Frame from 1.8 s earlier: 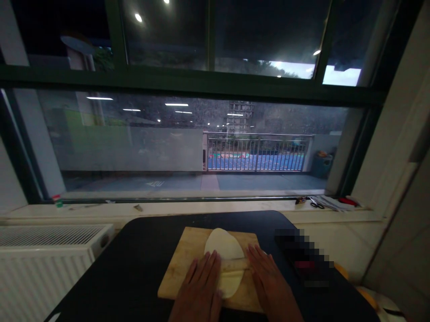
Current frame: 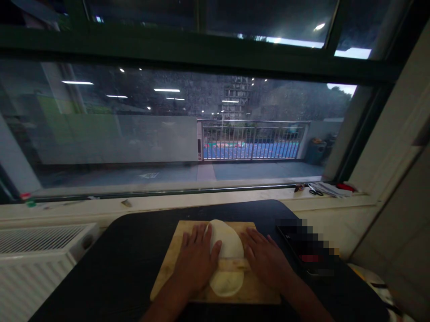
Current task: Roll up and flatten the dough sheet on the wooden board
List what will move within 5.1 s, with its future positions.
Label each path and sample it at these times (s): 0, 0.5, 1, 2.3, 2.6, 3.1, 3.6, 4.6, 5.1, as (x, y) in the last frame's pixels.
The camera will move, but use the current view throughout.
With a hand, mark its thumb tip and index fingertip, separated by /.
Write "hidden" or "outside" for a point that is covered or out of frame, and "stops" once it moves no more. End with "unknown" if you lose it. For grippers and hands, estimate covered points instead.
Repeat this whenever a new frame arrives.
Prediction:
wooden rolling pin: (230, 265) (224, 244) (230, 256) (221, 240) (224, 247) (226, 263) (217, 223) (223, 232) (219, 224)
left hand: (218, 244)/(212, 228) (211, 218)/(210, 212) (214, 239)/(210, 223) (204, 232)/(205, 222) (208, 245)/(208, 227) unknown
right hand: (248, 247)/(240, 235) (237, 218)/(238, 221) (245, 234)/(241, 225) (238, 226)/(234, 218) (239, 236)/(235, 225) (245, 267)/(238, 247) (229, 206)/(226, 210) (236, 219)/(230, 213) (228, 207)/(229, 214)

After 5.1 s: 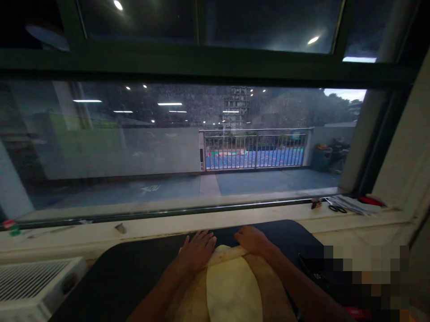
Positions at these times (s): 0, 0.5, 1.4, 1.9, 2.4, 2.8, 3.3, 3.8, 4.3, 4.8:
wooden rolling pin: (227, 255) (230, 260) (224, 248) (228, 261) (226, 251) (230, 261) (230, 260) (229, 255) (232, 267) (232, 270)
left hand: (211, 247)/(216, 239) (214, 251)/(215, 245) (216, 228)/(211, 245) (214, 236)/(213, 243) (217, 229)/(212, 245) (214, 240)/(214, 244) (214, 237)/(214, 246) (215, 237)/(215, 244) stops

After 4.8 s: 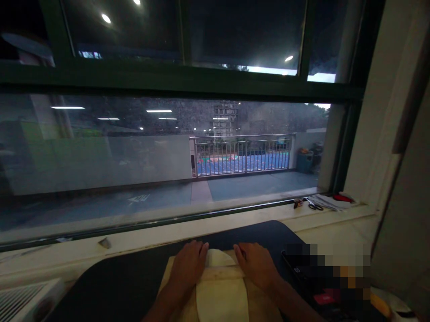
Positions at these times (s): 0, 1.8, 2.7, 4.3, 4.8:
wooden rolling pin: (221, 273) (225, 313) (220, 268) hidden (226, 292)
right hand: (235, 243)/(239, 257) (250, 311)/(241, 286) (233, 237)/(233, 240) unknown

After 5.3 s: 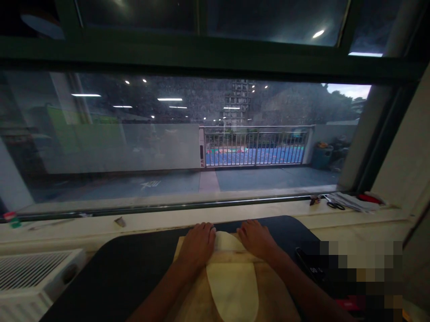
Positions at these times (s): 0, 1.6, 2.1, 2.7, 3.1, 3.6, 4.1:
wooden rolling pin: (230, 258) (226, 237) (228, 256) (230, 271) (216, 232) (224, 242) (226, 241)
right hand: (239, 229)/(241, 233) (237, 222)/(240, 230) (245, 254)/(240, 239) (251, 249)/(245, 254) (230, 212)/(228, 217) (234, 227)/(229, 226) (237, 223)/(234, 220)

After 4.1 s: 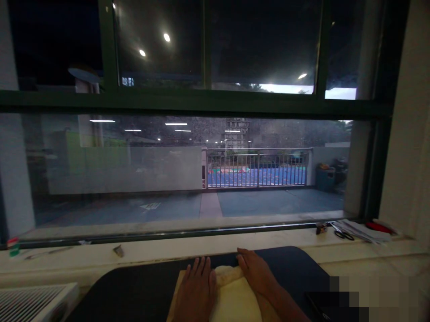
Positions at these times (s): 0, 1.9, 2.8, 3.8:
wooden rolling pin: (228, 277) (238, 310) (231, 288) (211, 295)
left hand: (213, 281)/(214, 265) (213, 294)/(218, 278) (209, 293)/(214, 280) unknown
right hand: (240, 255)/(236, 252) (256, 296)/(249, 288) (244, 268)/(243, 274) (227, 259)/(227, 270)

